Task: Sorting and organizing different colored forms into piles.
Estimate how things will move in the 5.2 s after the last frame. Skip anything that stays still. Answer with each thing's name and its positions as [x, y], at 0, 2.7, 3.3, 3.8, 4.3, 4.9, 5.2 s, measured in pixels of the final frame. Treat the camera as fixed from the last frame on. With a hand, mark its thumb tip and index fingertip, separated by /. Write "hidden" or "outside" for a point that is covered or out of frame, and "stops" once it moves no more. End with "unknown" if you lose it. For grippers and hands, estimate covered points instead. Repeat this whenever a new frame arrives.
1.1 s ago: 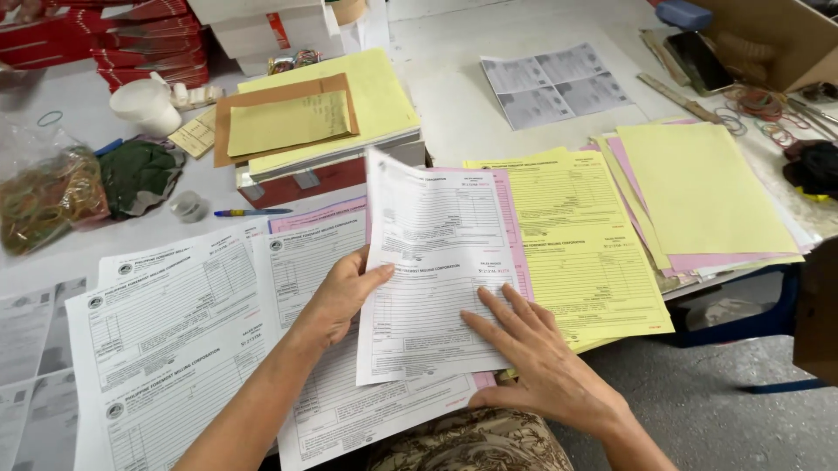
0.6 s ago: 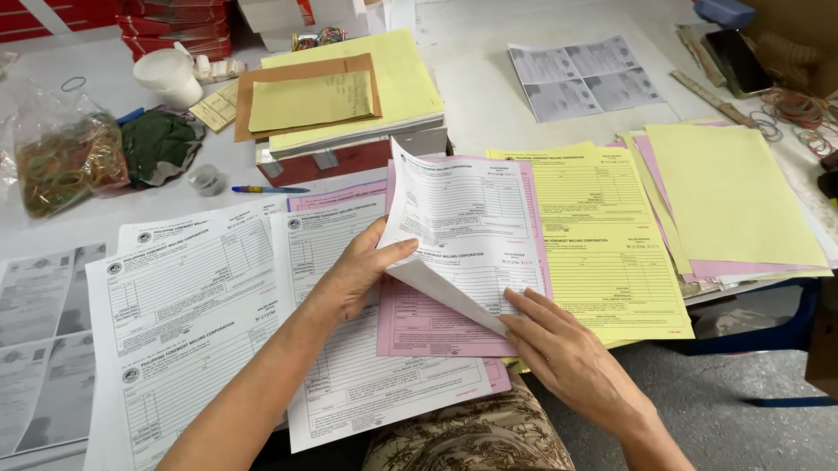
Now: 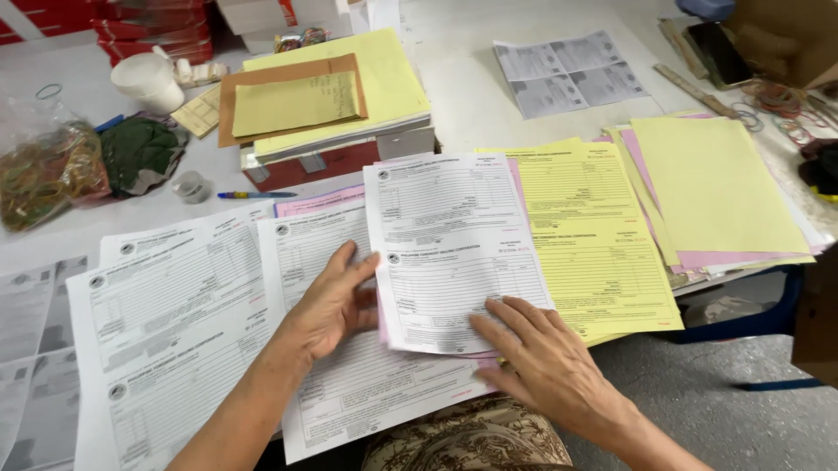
bundle of white, pink and yellow forms: [456, 255] hidden [576, 219] [576, 219] [568, 218] stops
white printed form: [360, 366] [360, 366] [360, 366] [360, 366] [360, 366] [333, 294] [330, 279]
white printed form: [177, 347] [113, 320] [321, 303] [320, 302] [181, 308] [159, 317] [159, 317]
left hand: [381, 258]/[356, 245] [174, 389]/[154, 364] [381, 437]/[376, 407] [375, 428]/[373, 401] [160, 417]/[180, 386] [382, 447]/[381, 382] [336, 385]/[336, 364]

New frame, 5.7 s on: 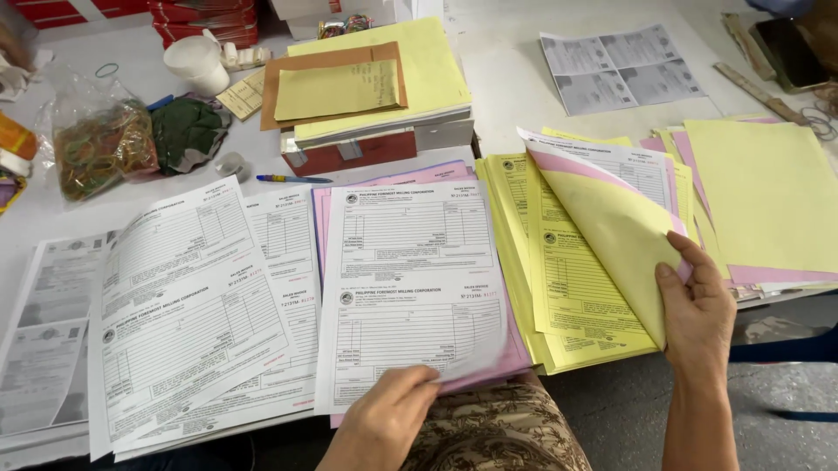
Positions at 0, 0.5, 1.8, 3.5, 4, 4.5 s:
bundle of white, pink and yellow forms: [609, 222] [613, 224] [640, 228] hidden [589, 198] [609, 204]
white printed form: [412, 288] [412, 245] [493, 238] hidden hidden hidden
white printed form: [194, 311] [194, 311] [194, 311] [176, 323] [200, 321] [390, 295]
pink printed form: [508, 340] [418, 303] [643, 288] hidden hidden hidden
pink printed form: hidden hidden [414, 284] [414, 284] [414, 284] [494, 292]
left hand: [434, 401]/[433, 394] [379, 353]/[367, 354] [603, 324]/[603, 302] [218, 435]/[216, 397] [177, 404]/[100, 374] [434, 410]/[438, 400]
right hand: [661, 266]/[670, 238] [666, 266]/[676, 238] [650, 305]/[630, 250] unknown

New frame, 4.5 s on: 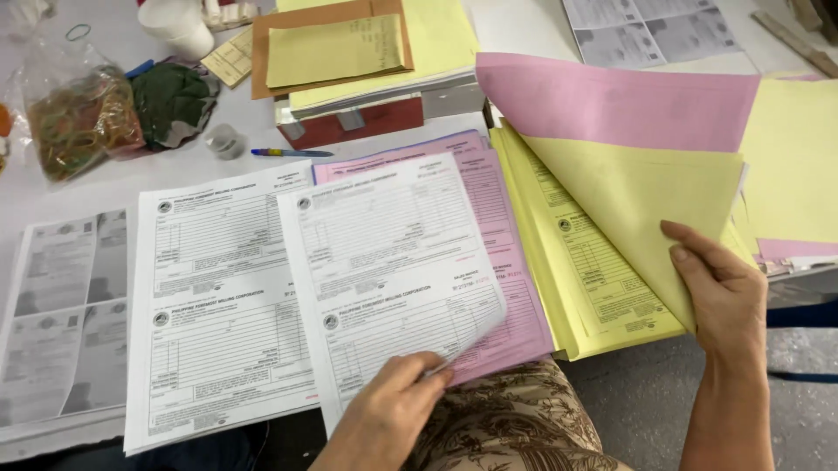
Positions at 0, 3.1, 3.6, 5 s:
bundle of white, pink and yellow forms: [628, 177] hidden [620, 189] [568, 181]
white printed form: hidden [270, 232] [365, 241] [473, 247]
pink printed form: hidden [418, 240] [424, 261] hidden
left hand: [440, 395]/[444, 385] [357, 337]/[380, 314] [379, 336]/[370, 338] [572, 308]/[589, 285]

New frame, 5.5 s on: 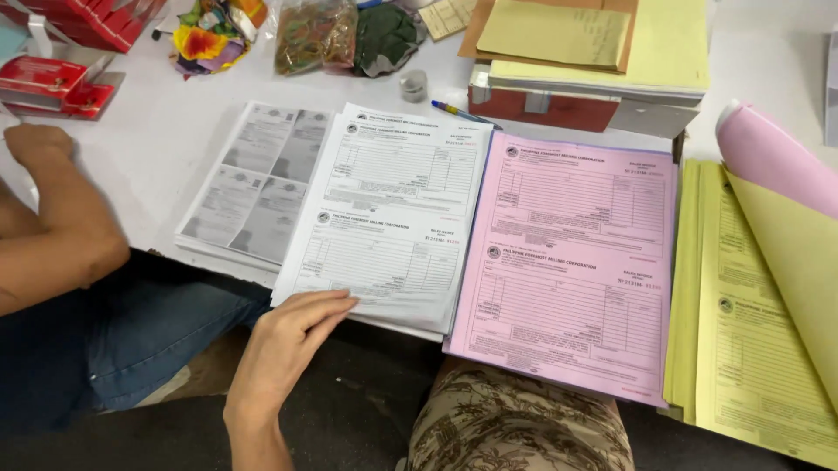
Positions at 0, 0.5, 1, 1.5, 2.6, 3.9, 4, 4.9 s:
bundle of white, pink and yellow forms: [822, 274] outside outside outside outside [741, 247] [757, 269] [831, 184]
white printed form: [386, 216] [365, 201] [582, 288] [553, 241] outside hidden hidden hidden
pink printed form: [570, 262] [570, 262] [570, 262] [608, 309] outside hidden hidden hidden
left hand: [345, 320]/[350, 299] [313, 267]/[305, 253] [543, 389]/[551, 384] [521, 333]/[504, 346] [751, 391]/[742, 378] [668, 166]/[643, 141] [685, 210]/[673, 149] [604, 187]/[600, 130]

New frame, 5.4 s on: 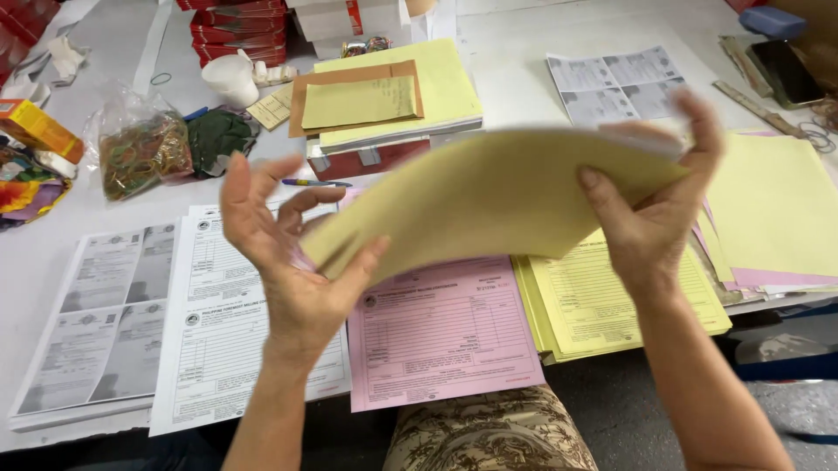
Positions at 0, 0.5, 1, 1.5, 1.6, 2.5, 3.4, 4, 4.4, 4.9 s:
bundle of white, pink and yellow forms: [491, 203] [443, 166] [575, 129] [739, 213] [727, 193] stops
white printed form: [223, 321] [223, 321] [223, 321] [223, 321] [223, 321] [135, 308] [368, 263] [407, 268] [408, 222] hidden
pink printed form: [439, 321] [439, 321] [439, 321] [439, 321] [439, 321] [439, 321] [439, 321] [439, 321] [392, 285] hidden
white printed form: hidden hidden hidden hidden hidden hidden [238, 301] [143, 284] [328, 253] [398, 273]
left hand: [376, 234]/[293, 165] [360, 224]/[342, 195] [300, 264]/[237, 217] [164, 390]/[148, 385] [159, 400]/[144, 396] [199, 437]/[173, 421] [231, 417]/[224, 407] [121, 361]/[110, 361] [346, 345]/[360, 339] [428, 371]/[426, 361]
right hand: [585, 173]/[665, 111] [555, 162]/[564, 140] [667, 122]/[674, 101] [823, 216]/outside [803, 180]/[805, 171] [234, 392]/[241, 384] [458, 407]/[451, 363] [465, 410]/[459, 383] [468, 308]/[476, 303] [688, 262]/[697, 223]

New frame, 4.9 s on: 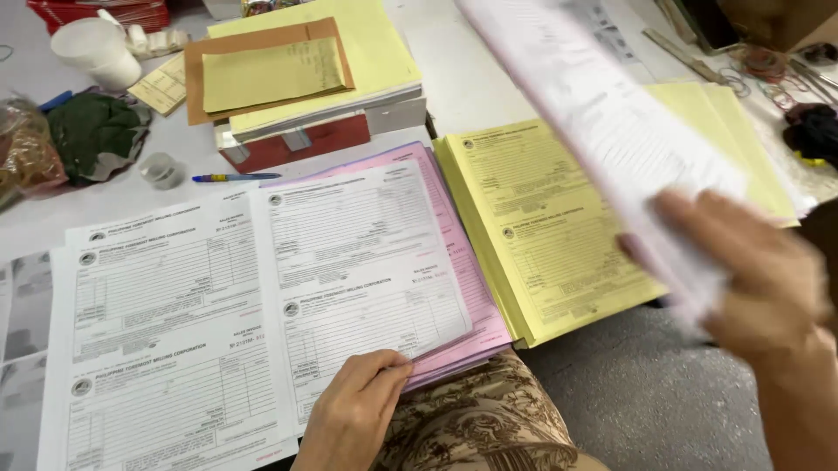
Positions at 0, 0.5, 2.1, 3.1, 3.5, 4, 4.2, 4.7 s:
yellow printed form: [550, 229] [551, 280] hidden hidden hidden hidden hidden hidden
bundle of white, pink and yellow forms: [615, 131] [623, 219] [440, 219] [673, 152] [616, 220] [317, 144] [173, 312] [199, 162]
white printed form: [164, 340] [164, 340] [164, 340] [183, 332] [172, 330] [183, 337] [79, 442] hidden
left hand: [406, 382]/[403, 370] [410, 387]/[404, 375] [161, 397]/[168, 383] [145, 453]/outside [194, 462]/[176, 454] [211, 461]/[202, 437] [194, 450]/[168, 454] outside/[209, 465]
right hand: [671, 240]/[680, 198] [643, 328]/[635, 306] [483, 367]/[488, 348] [687, 305]/[673, 271] [645, 316]/[641, 301] [353, 291]/[328, 260] [211, 429]/[217, 390] [320, 160]/[216, 150]

